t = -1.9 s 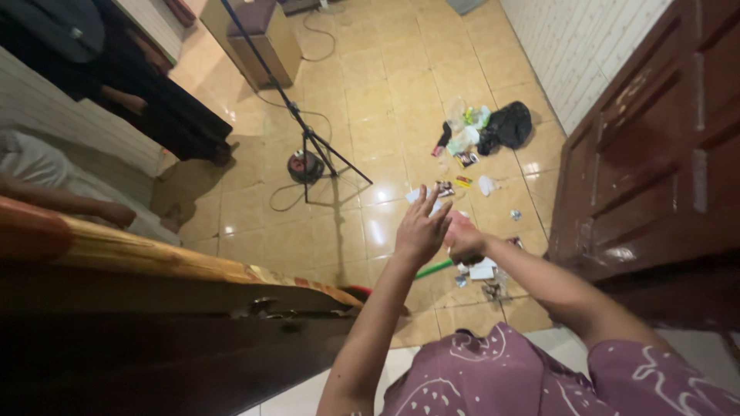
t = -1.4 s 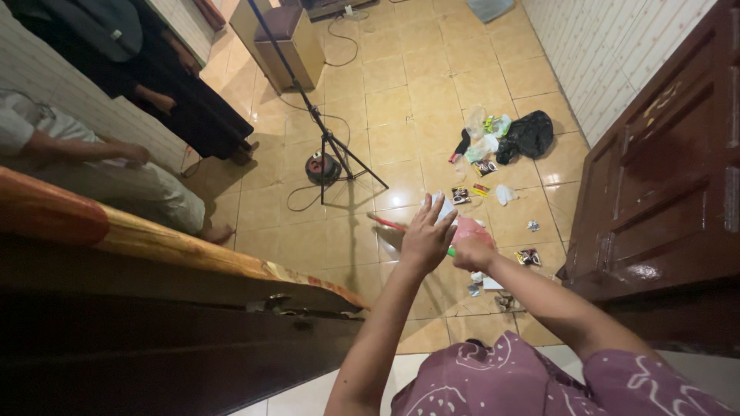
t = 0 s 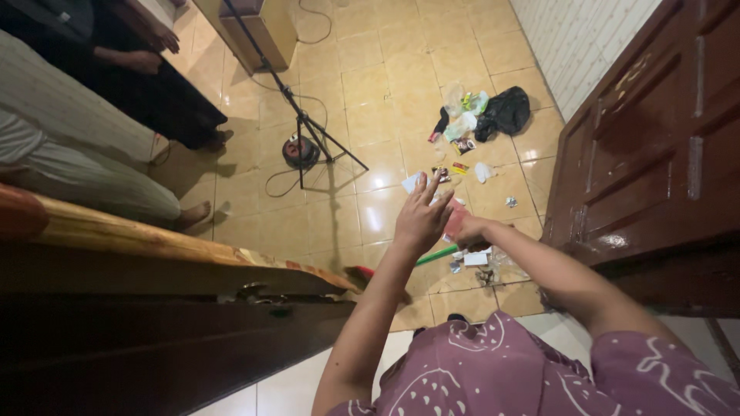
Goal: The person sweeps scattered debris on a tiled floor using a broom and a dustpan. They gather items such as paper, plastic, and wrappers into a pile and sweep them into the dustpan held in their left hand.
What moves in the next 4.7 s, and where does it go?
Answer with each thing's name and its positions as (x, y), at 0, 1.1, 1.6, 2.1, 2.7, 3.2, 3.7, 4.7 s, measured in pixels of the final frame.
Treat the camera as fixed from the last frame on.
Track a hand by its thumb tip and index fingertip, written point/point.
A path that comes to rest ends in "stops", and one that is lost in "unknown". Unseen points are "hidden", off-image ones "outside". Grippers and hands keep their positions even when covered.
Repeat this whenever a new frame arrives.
broom with green handle and red head: (421, 261) (424, 257) (389, 235) (444, 233) (435, 248) (397, 211) (436, 261) (439, 258)
right hand: (457, 243)/(431, 226) (445, 233)/(429, 223) (446, 233)/(433, 225) (448, 228)/(437, 217) (459, 236)/(464, 234) (445, 232)/(444, 222) (476, 243)/(477, 244) (463, 239)/(470, 240)

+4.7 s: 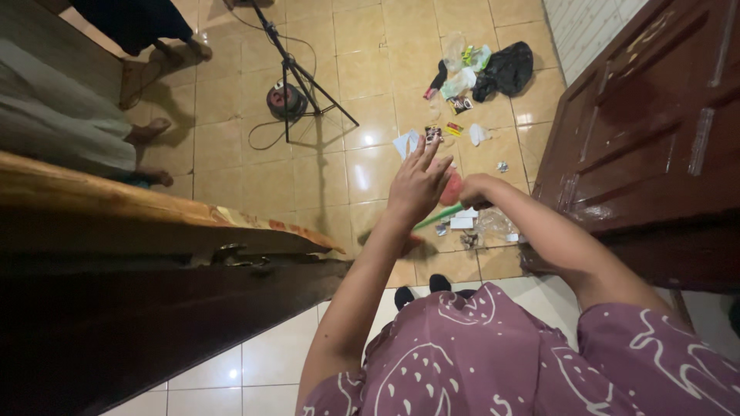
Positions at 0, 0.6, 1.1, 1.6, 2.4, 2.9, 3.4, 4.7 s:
broom with green handle and red head: (425, 223) (396, 207) (452, 161) (465, 202) (379, 239) (403, 185) (451, 229) (392, 195)
pink plastic bag: (451, 190) (439, 137) (437, 127) (424, 116) stops
white folded paper sheet: (405, 144) (405, 144) (399, 125) (387, 95) stops
left hand: (450, 176)/(450, 159) (464, 187)/(470, 168) (466, 177)/(471, 159) (476, 179)/(482, 160) (481, 192)/(487, 173) (473, 193)/(480, 174) (477, 194)/(484, 174) (457, 202)/(464, 183)
right hand: (451, 205)/(458, 206) (491, 192)/(482, 187) (488, 188)/(480, 179) (493, 199)/(485, 196) (472, 214)/(475, 212) (437, 207)/(428, 186) (475, 221)/(483, 222) (454, 221)/(456, 217)

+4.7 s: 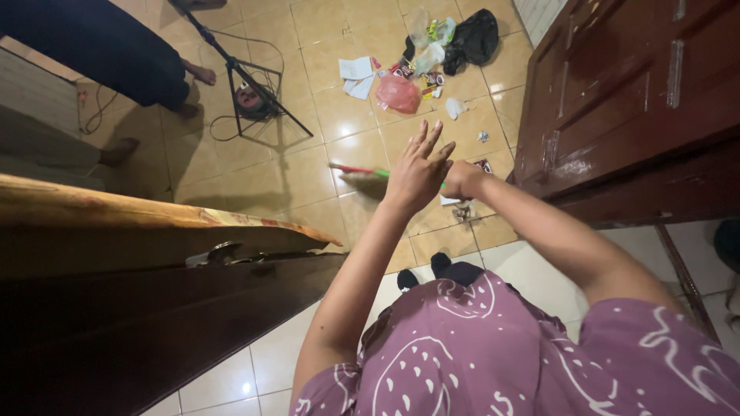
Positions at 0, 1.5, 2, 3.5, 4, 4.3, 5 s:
broom with green handle and red head: (382, 173) (391, 182) (451, 214) (418, 197) (407, 218) (405, 191) (403, 201)
left hand: (450, 165)/(454, 145) (462, 173)/(466, 154) (483, 174)/(486, 154) (502, 194)/(501, 174) (489, 194)/(489, 174) (478, 188)/(478, 168) (478, 185)/(480, 165)
right hand: (447, 189)/(449, 186) (466, 197)/(464, 195) (488, 194)/(487, 198) (485, 214)/(484, 204) (484, 212)/(483, 209) (479, 223)/(477, 219) (428, 191)/(423, 168)

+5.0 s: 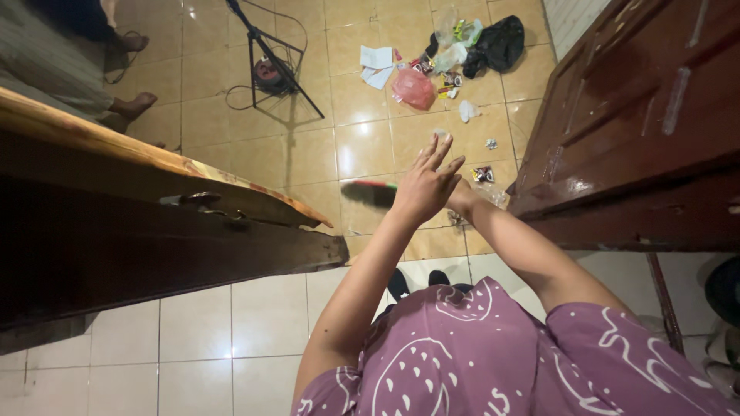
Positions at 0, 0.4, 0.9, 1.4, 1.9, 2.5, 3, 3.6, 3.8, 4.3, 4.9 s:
broom with green handle and red head: (391, 187) (383, 196) (389, 188) (364, 226) (388, 170) (393, 177) (375, 213) (394, 164) (387, 199) (401, 159) (398, 181)
left hand: (458, 178)/(463, 159) (464, 174)/(471, 151) (460, 171)/(467, 151) (465, 169)/(475, 147) (459, 166)/(468, 146) (463, 167)/(471, 148) (472, 168)/(479, 147) (467, 165)/(476, 144) (471, 165)/(482, 144) (470, 161)/(480, 144) (474, 159)/(483, 140)
right hand: (416, 181)/(415, 158) (432, 196)/(417, 175) (415, 178)/(411, 158) (432, 177)/(421, 157) (424, 179)/(417, 153) (425, 180)/(419, 153) (433, 175)/(423, 152) (430, 176)/(419, 153) (445, 173)/(429, 159) (432, 179)/(425, 152) (440, 181)/(437, 162)

